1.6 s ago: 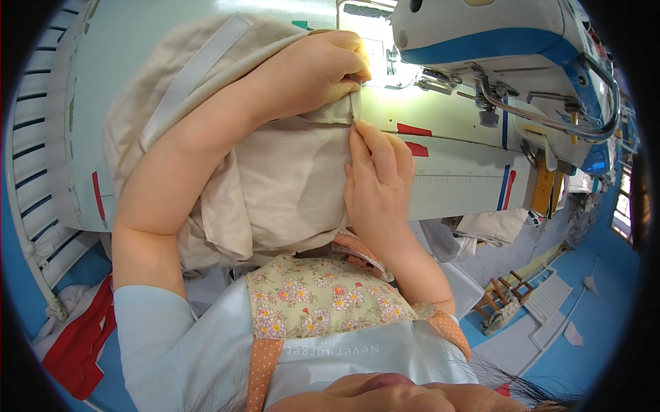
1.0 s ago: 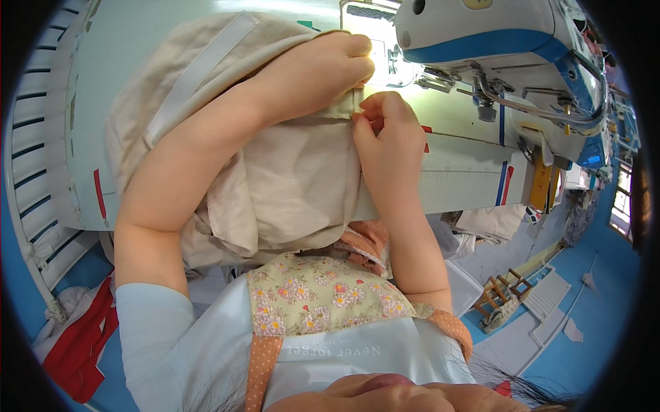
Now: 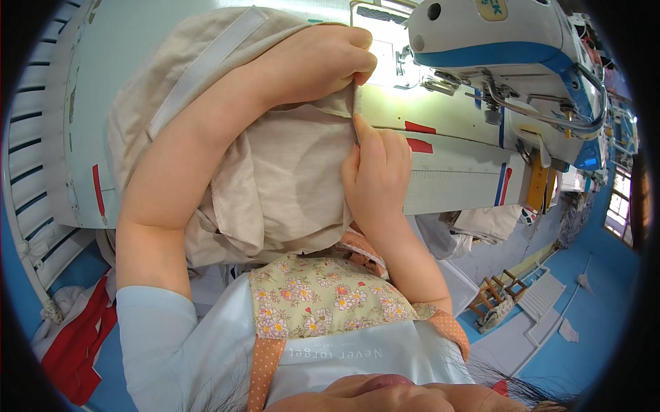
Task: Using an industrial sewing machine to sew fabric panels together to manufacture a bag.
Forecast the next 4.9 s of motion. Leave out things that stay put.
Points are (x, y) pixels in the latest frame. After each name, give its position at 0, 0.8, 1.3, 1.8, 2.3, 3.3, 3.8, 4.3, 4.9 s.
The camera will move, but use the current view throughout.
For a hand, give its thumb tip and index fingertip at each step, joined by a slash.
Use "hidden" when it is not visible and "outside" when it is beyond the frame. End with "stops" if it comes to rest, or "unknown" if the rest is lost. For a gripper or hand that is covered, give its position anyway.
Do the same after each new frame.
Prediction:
large beige fabric bag body with white strip: (278, 152) (268, 151) (295, 129) (308, 119) (308, 118) (291, 161) (279, 145) (281, 163) (294, 151)
left hand: (352, 72)/(351, 73) (351, 71)/(343, 57) (373, 37)/(379, 30) (376, 33)/(383, 26) (395, 34)/(402, 18) (261, 141)/(282, 99) (348, 245)/(353, 222) (342, 251)/(340, 217) (361, 243)/(376, 229)
right hand: (359, 147)/(357, 117) (351, 160)/(351, 117) (379, 124)/(385, 85) (384, 119)/(393, 84) (387, 118)/(388, 86) (339, 243)/(326, 242) (332, 248)/(342, 251) (368, 210)/(355, 202) (383, 220)/(382, 217)

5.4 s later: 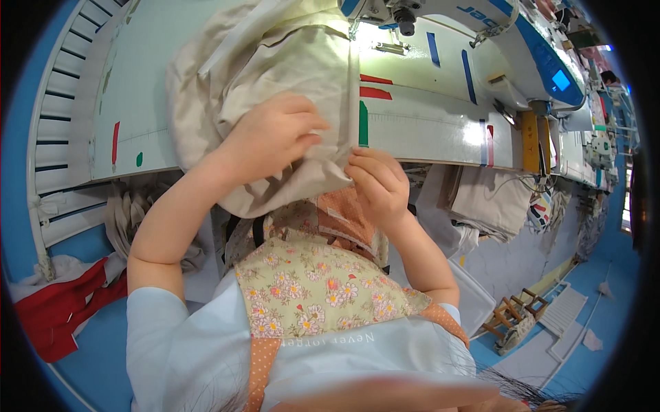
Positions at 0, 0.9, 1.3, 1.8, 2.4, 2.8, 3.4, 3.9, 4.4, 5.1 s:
large beige fabric bag body with white strip: (273, 82) (274, 81) (274, 74) (269, 64) (261, 50) (254, 49) (258, 83) (287, 95) (307, 91) (271, 79)
left hand: (311, 148)/(324, 140) (314, 132)/(351, 113) (321, 131)/(353, 114) (317, 110)/(353, 95) (316, 85)/(354, 76) (313, 103)/(330, 89) (272, 195)/(279, 185) (260, 90)/(278, 60) (271, 113)/(299, 109) (324, 121)/(343, 113)
right hand: (354, 177)/(352, 166) (360, 187)/(357, 173) (363, 183)/(359, 172) (361, 166)/(356, 150) (364, 140)/(356, 121) (355, 131)/(353, 114) (316, 177)/(315, 156) (330, 193)/(318, 176) (331, 205)/(322, 196) (324, 230)/(321, 219)

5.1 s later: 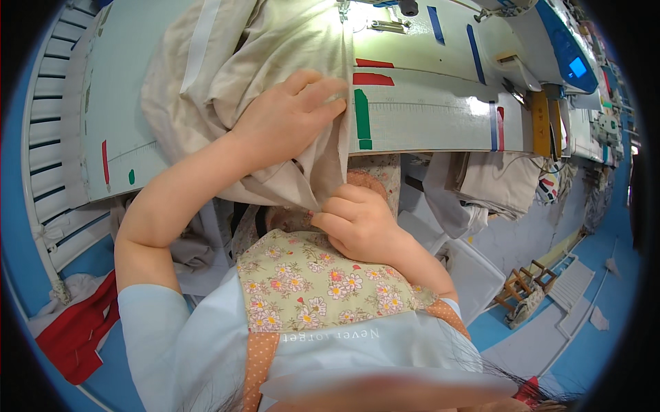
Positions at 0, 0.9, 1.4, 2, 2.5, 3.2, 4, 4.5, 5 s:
large beige fabric bag body with white strip: (253, 77) (284, 58) (279, 59) (259, 86) (259, 86) (259, 86) (259, 86) (259, 86) (236, 15)
rectangular beige fabric pocket panel: hidden (507, 182) (518, 185) (382, 192) (348, 211) (249, 125) (244, 133) (233, 112) (253, 117)
left hand: (319, 114)/(339, 104) (311, 119)/(331, 113) (306, 118)/(334, 111) (354, 211)/(382, 196) (247, 248)/(307, 216) (258, 41)/(277, 7) (298, 74)/(287, 69) (266, 20)/(271, 22) (319, 36)/(303, 34)
right hand: (329, 231)/(325, 222) (462, 177)/(467, 174) (509, 204)/(508, 201) (368, 231)/(389, 201) (406, 240)/(402, 216) (322, 45)/(326, 39) (360, 179)/(361, 168) (298, 171)/(303, 142) (341, 167)/(348, 174)

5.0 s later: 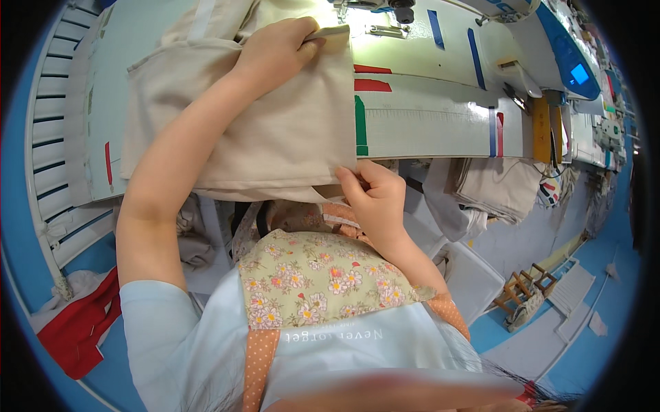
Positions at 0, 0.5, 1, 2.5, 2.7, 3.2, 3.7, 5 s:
large beige fabric bag body with white strip: (237, 21) (238, 19) (236, 27) (242, 23) (244, 23) (247, 20) (257, 17) (257, 25)
rectangular beige fabric pocket panel: (253, 122) (256, 120) (255, 125) (257, 129) (258, 130) (262, 138) (257, 135) (255, 142)
left hand: (319, 42)/(304, 39) (313, 46)/(307, 38) (310, 48)/(312, 38) (343, 37)/(330, 39) (342, 42)/(330, 40) (336, 47)/(337, 39) (327, 66)/(340, 47) (342, 73)/(348, 48)
right hand: (338, 172)/(345, 179) (336, 177)/(347, 180) (331, 185)/(342, 190) (341, 182)/(345, 198) (342, 179)/(348, 198) (340, 179)/(347, 197) (355, 166)/(359, 167) (370, 62)/(373, 67)

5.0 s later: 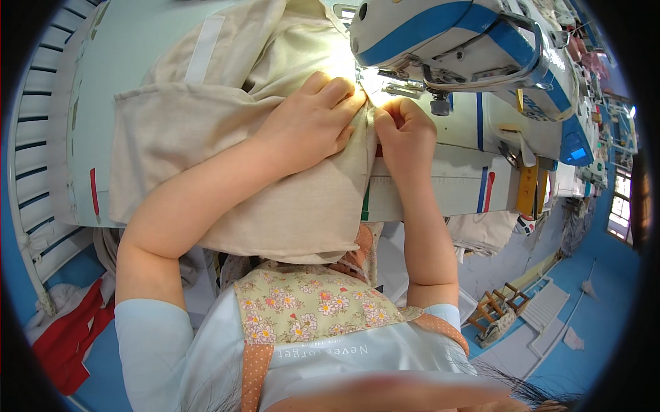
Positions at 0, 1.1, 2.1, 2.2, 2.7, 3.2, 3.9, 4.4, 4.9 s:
large beige fabric bag body with white strip: (263, 57) (269, 65) (274, 65) (276, 66) (276, 63) (276, 58) (271, 54) (269, 46) (269, 35)
rectangular beige fabric pocket panel: (253, 191) (250, 202) (253, 203) (254, 203) (251, 201) (250, 195) (247, 192) (251, 182) (250, 176)
left hand: (349, 126)/(359, 99) (349, 165)/(355, 102) (333, 155)/(356, 123) (330, 153)/(355, 127) (325, 148)/(350, 133) (322, 145)/(348, 129) (324, 139)/(355, 119) (328, 125)/(361, 108) (329, 128)/(357, 116)
right hand: (378, 115)/(380, 119) (369, 189)/(371, 158) (359, 207)/(360, 178) (359, 209)/(359, 179) (360, 212)/(359, 183) (349, 210)/(342, 194) (351, 214)/(346, 199) (353, 202)/(349, 185) (357, 183)/(353, 166)

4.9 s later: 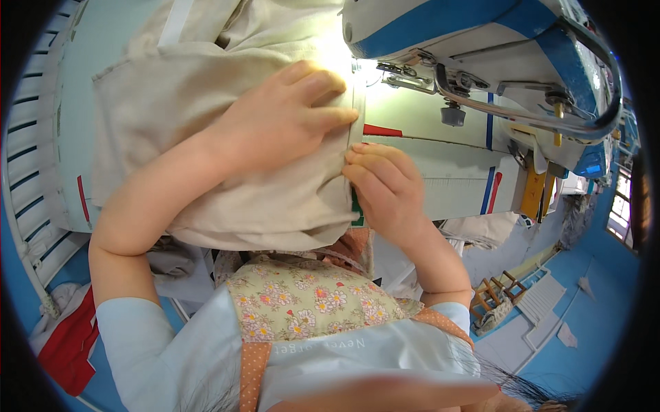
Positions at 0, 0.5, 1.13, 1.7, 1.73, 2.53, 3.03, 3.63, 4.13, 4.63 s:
large beige fabric bag body with white strip: (253, 23) (255, 15) (262, 187) (230, 132) (233, 130) (233, 168) (273, 164) (269, 207) (282, 215) (291, 215)
rectangular beige fabric pocket panel: (237, 180) (238, 164) (227, 92) (193, 44) (194, 45) (189, 74) (189, 74) (228, 73) (235, 84) (236, 88)
left hand: (322, 125)/(354, 113) (326, 119)/(352, 113) (225, 174)/(239, 131) outside outside (232, 235)/(237, 230) (245, 142)/(250, 107) (323, 145)/(326, 139) (315, 153)/(325, 150) (318, 161)/(333, 157)
right hand: (353, 185)/(349, 168) (360, 161)/(355, 145) (359, 171)/(342, 143) (337, 180)/(339, 166) (339, 181)/(343, 166) (294, 239)/(296, 241) (318, 234)/(320, 236) (314, 239)/(319, 240) (320, 246)/(323, 245) (344, 186)/(361, 158)

